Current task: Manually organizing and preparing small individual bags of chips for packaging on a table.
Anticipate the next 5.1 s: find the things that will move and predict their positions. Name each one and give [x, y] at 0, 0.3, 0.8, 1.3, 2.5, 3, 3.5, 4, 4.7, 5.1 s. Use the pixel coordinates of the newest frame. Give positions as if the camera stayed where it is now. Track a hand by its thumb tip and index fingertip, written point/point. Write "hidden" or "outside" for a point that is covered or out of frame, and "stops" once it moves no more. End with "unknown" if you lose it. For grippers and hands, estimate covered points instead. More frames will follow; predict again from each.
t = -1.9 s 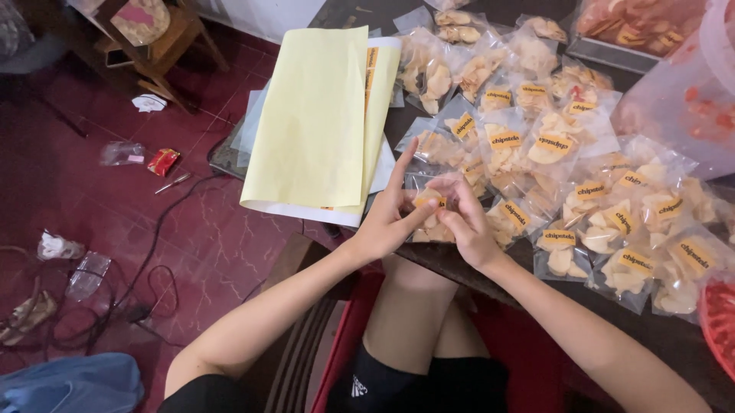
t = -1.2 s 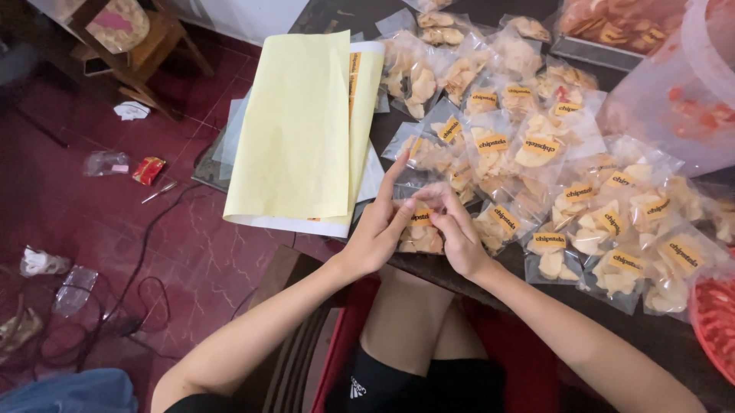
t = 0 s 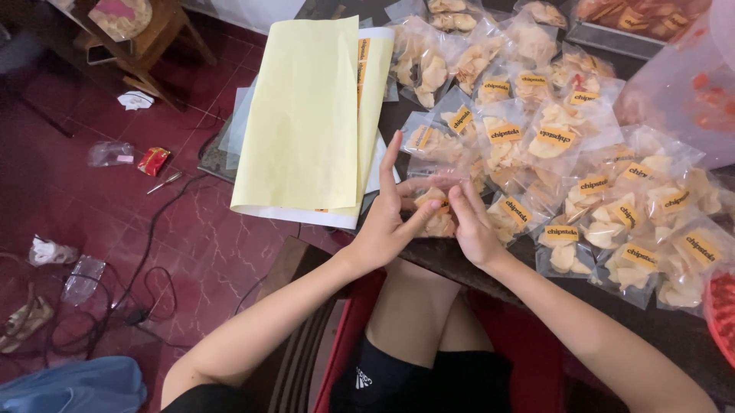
small clear bag of chips: [435, 211] [431, 190] [427, 176] [443, 174] [610, 131] [596, 165] stops
small clear bag of chips: [427, 69] [427, 69] [427, 69] [427, 69] [427, 69] [431, 69] [430, 38] [446, 89] [430, 166] [422, 167]
left hand: [437, 203]/[393, 133] [431, 196]/[410, 149] [429, 201]/[422, 151] [429, 196]/[434, 151] [529, 141]/[552, 121] [422, 105]/[434, 67] [442, 84]/[451, 28] [454, 116]/[458, 48] [402, 185]/[402, 151] [374, 202]/[348, 144]
right hand: [456, 189]/[432, 179] [449, 180]/[461, 149] [449, 184]/[464, 157] [446, 186]/[455, 160] [565, 136]/[550, 134] [463, 172]/[446, 150] [475, 160]/[464, 116] [453, 175]/[463, 126] [432, 196]/[427, 165] [428, 203]/[411, 199]

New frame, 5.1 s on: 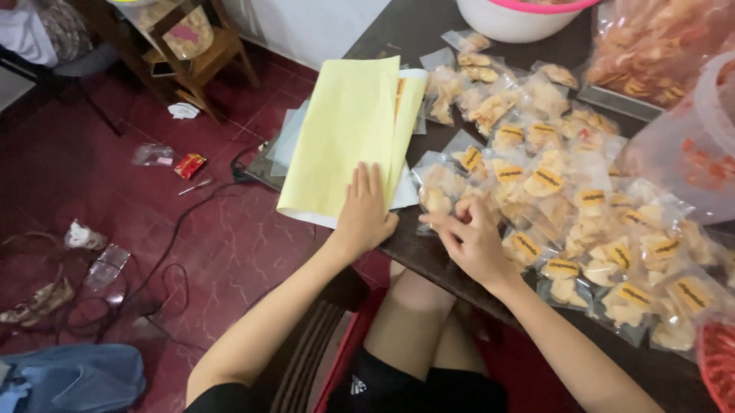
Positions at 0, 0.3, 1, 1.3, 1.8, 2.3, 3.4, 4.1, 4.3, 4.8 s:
folded yellow sticker sheet: [350, 140] [357, 142] [410, 149] [415, 147] [412, 142] [409, 150] [420, 148] [429, 129] [402, 99] [343, 140]
yellow chipstela label: hidden hidden hidden hidden [420, 207] [420, 207] [414, 212] [405, 192] [382, 189] [384, 189]
left hand: [391, 219]/[375, 167] [388, 218]/[385, 158] [422, 208]/[439, 189] [420, 205]/[438, 192] [403, 197]/[428, 177] [428, 233]/[423, 198] [419, 225]/[428, 204] [400, 203]/[401, 204] [377, 197]/[386, 170] [382, 181]/[379, 180]
right hand: [439, 223]/[424, 217] [420, 239]/[404, 223] [436, 226]/[430, 203] [422, 240]/[434, 204] [454, 222]/[453, 191] [440, 230]/[450, 213] [438, 227]/[441, 194] [436, 220]/[440, 164] [409, 206]/[417, 144] [389, 220]/[385, 167]

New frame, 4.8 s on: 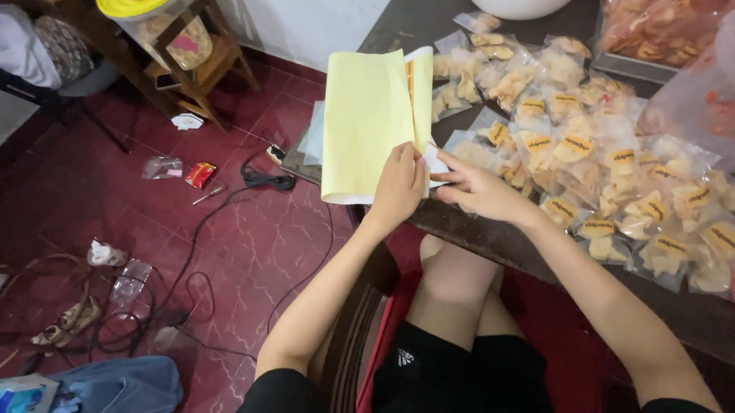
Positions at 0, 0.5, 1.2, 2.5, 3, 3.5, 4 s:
small clear bag of chips: [465, 164] [465, 164] [488, 182] [493, 185] [493, 183] [503, 173] [503, 172]
yellow chipstela label: [432, 164] [483, 182] [516, 176] [514, 169] [520, 162] [532, 153] [537, 147]
left hand: [423, 160]/[419, 159] [471, 186]/[466, 186] [494, 196]/[492, 170] [507, 191]/[491, 157] [507, 201]/[488, 160] [500, 183]/[497, 149] [486, 177]/[484, 145]
right hand: [440, 193]/[430, 144] [479, 183]/[476, 179] [508, 177]/[502, 176] [502, 173]/[497, 170] [505, 166]/[501, 165] [526, 158]/[525, 163] [530, 153]/[531, 164]

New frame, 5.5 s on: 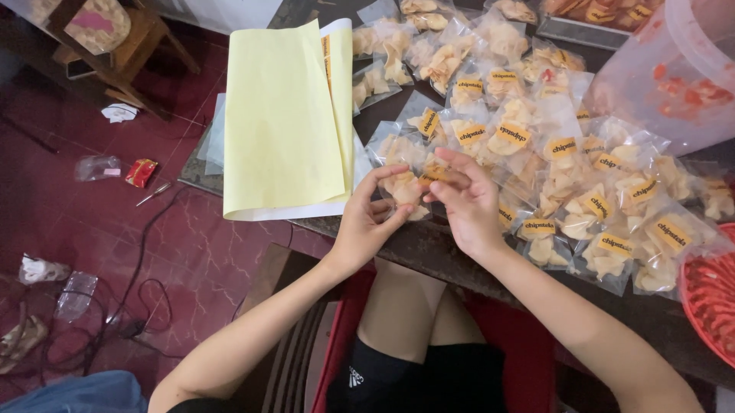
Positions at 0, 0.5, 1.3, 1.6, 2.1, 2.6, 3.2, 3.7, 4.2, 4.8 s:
small clear bag of chips: [404, 189] [402, 189] [401, 191] [400, 193] [407, 204] stops
yellow chipstela label: [440, 174] [441, 165] [434, 182] [432, 183] [409, 199] stops
left hand: [413, 205]/[407, 167] [410, 205]/[389, 185] [412, 209]/[398, 167] [411, 209]/[397, 161] [418, 221]/[412, 174] [419, 221]/[409, 174] [417, 221]/[412, 174] [415, 220]/[416, 176] [415, 222]/[415, 176] [405, 201]/[414, 179]
right hand: [432, 182]/[435, 152] [442, 171]/[444, 169] [429, 189]/[435, 171] [432, 182]/[435, 172] [414, 195]/[414, 186] [414, 199]/[417, 170] [415, 197]/[426, 163] [417, 197]/[428, 161] [417, 196]/[427, 162] [416, 198]/[423, 165]

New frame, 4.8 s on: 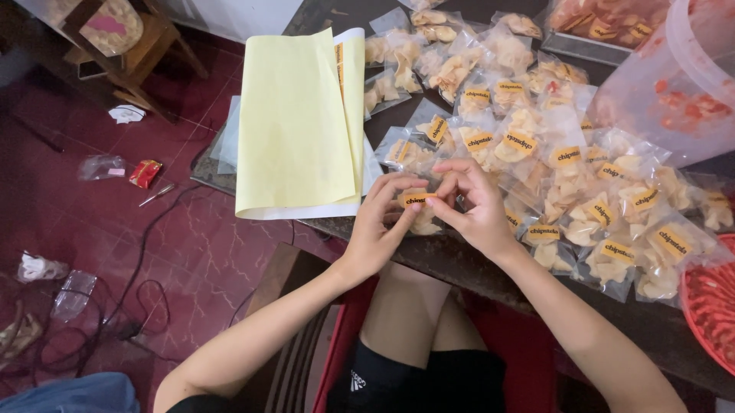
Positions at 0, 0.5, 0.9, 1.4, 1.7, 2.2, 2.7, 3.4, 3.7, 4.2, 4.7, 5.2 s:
right hand: [427, 200]/[435, 169] [424, 203]/[432, 171] [423, 202]/[430, 172] [424, 198]/[430, 172] [424, 197]/[429, 171] [424, 196]/[425, 177] [422, 199]/[423, 184] [424, 198]/[432, 181] [423, 198]/[431, 182] [425, 198]/[430, 182] [425, 198]/[443, 172] [426, 196]/[440, 162]

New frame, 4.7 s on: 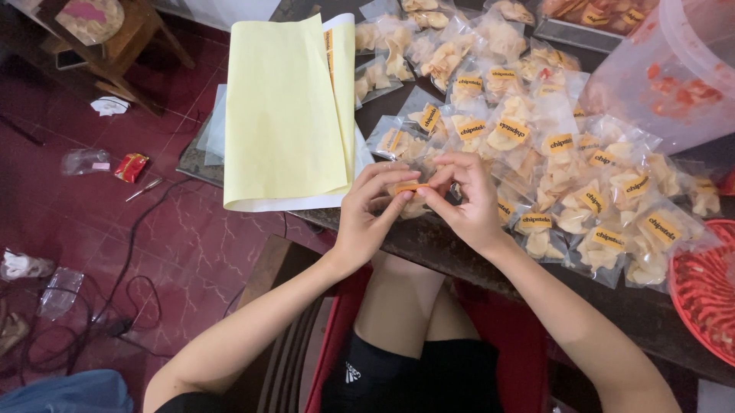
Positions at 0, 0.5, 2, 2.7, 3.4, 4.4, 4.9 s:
small clear bag of chips: [412, 195] [411, 197] [412, 218] [414, 212] [415, 210] [407, 212] [408, 207]
yellow chipstela label: [409, 187] [405, 187] [418, 203] [411, 199] stops
left hand: [409, 191]/[417, 172] [409, 190]/[416, 171] [412, 197]/[416, 185] [416, 199]/[414, 167] [417, 200]/[414, 166] [395, 180]/[407, 173] [388, 174]/[409, 166]
right hand: [418, 187]/[436, 160] [419, 185]/[433, 150] [419, 211]/[415, 184] [421, 192]/[411, 174] [420, 187]/[412, 176] [411, 211]/[404, 178] [417, 203]/[402, 173]

